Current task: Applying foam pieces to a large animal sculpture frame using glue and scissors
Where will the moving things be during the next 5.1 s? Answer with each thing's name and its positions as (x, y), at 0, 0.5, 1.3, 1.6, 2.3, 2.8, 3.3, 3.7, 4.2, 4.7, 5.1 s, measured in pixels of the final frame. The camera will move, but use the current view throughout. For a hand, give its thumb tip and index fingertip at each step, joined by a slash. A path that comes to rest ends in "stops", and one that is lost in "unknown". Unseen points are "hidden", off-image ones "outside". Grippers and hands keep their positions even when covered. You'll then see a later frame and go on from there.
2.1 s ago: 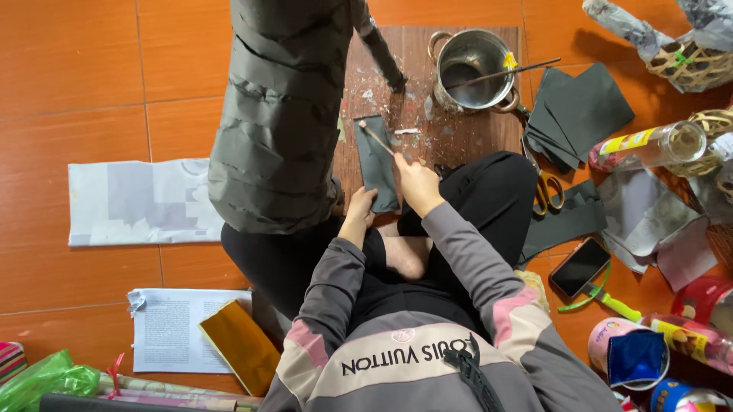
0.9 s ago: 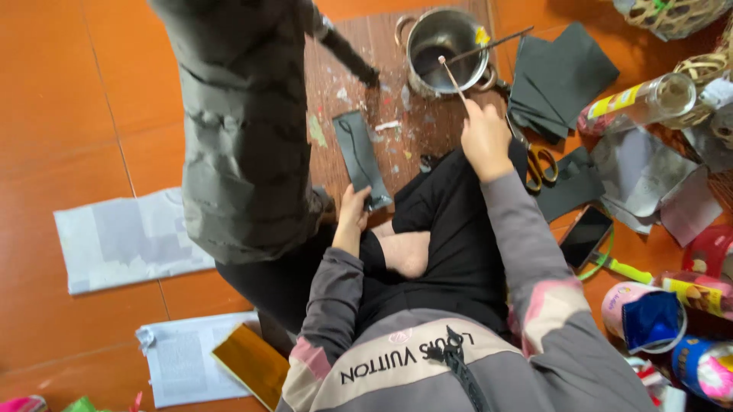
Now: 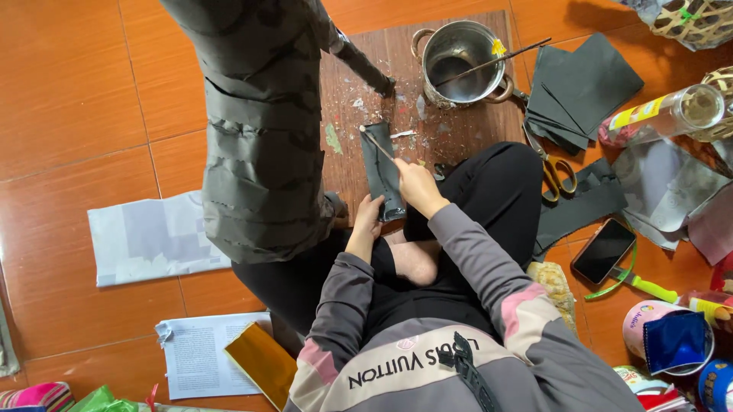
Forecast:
wooden glue applicator stick: (380, 147) (391, 153) (421, 233) (426, 231) (476, 82) (470, 100) stops
dark gray foam strip: (381, 171) (384, 172) (380, 167) (381, 167) (382, 168) (384, 164) (384, 145) (403, 137) outside outside outside
left hand: (385, 192)/(384, 188) (386, 195)/(384, 191) (378, 195)/(378, 188) (375, 198)/(376, 190) (379, 192)/(379, 185) (381, 191)/(382, 189) (385, 177)/(384, 161) (384, 160)/(388, 156) outside unknown
right hand: (405, 174)/(394, 163) (419, 186)/(410, 168) (450, 265)/(438, 250) (457, 263)/(445, 249) (475, 137)/(468, 121) (405, 196)/(408, 194) (405, 180)/(403, 154) (399, 160)/(393, 124) outside outside outside

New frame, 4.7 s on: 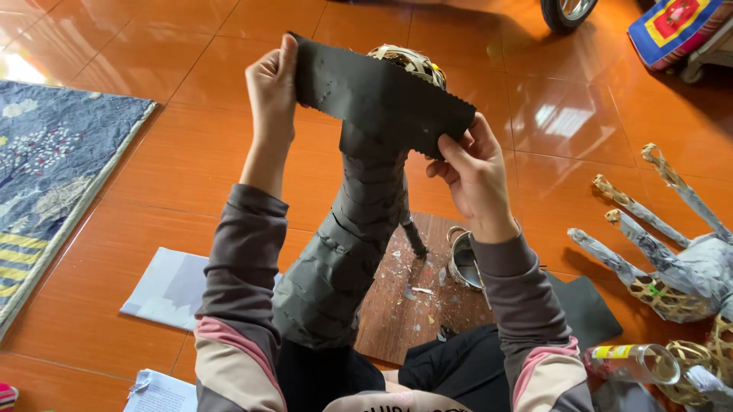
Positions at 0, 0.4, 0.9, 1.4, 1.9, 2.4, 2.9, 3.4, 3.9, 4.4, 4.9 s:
dark gray foam strip: (381, 100) (392, 106) (386, 115) (382, 114) (379, 108) (362, 124) hidden hidden hidden hidden hidden
large foam-covered animal sculpture: (364, 212) (364, 212) (364, 212) (364, 212) (364, 212) (362, 206) (403, 165) (421, 158) (410, 154) (400, 169) (393, 166)
left hand: (289, 35)/(276, 82) (341, 51)/(330, 83) (377, 85)/(377, 83) (376, 94)/(370, 80) (347, 119)/(334, 94) (318, 369)/(315, 361) (347, 276)/(330, 251) (375, 230)/(370, 214) (368, 231)/(366, 211) (376, 255)/(365, 228) (378, 259)/(363, 232)
right hand: (442, 140)/(450, 127) (433, 143)/(452, 120) (424, 138)/(465, 101) (436, 139)/(455, 120) (428, 152)/(453, 132) (406, 235)/(396, 207) (414, 223)/(419, 212) (394, 231)/(407, 209) (426, 233)/(434, 214) (448, 281)/(457, 265) (473, 290)/(475, 283)

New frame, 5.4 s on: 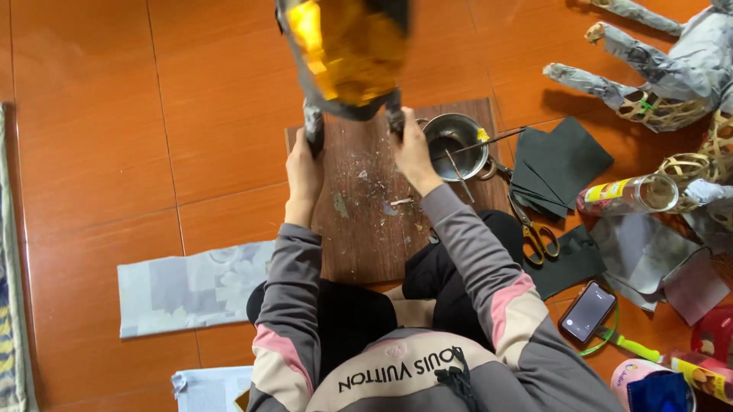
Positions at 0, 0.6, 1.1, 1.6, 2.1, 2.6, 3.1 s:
large foam-covered animal sculpture: (349, 59) (322, 74) (323, 66) stops
smartphone: (588, 312) (588, 312) (588, 312) (588, 312) (588, 312) (606, 309) (604, 303)
left hand: (324, 153)/(311, 134) (324, 162)/(310, 143) (327, 195)/(304, 179) (331, 248)/(318, 232) (331, 253)/(325, 242) stops
right hand: (388, 135)/(392, 113) (381, 150)/(394, 116) (493, 223)/(507, 206) (568, 302)/(563, 311) (575, 322)/(597, 338) (582, 312)/(620, 322) (582, 314)/(611, 319)

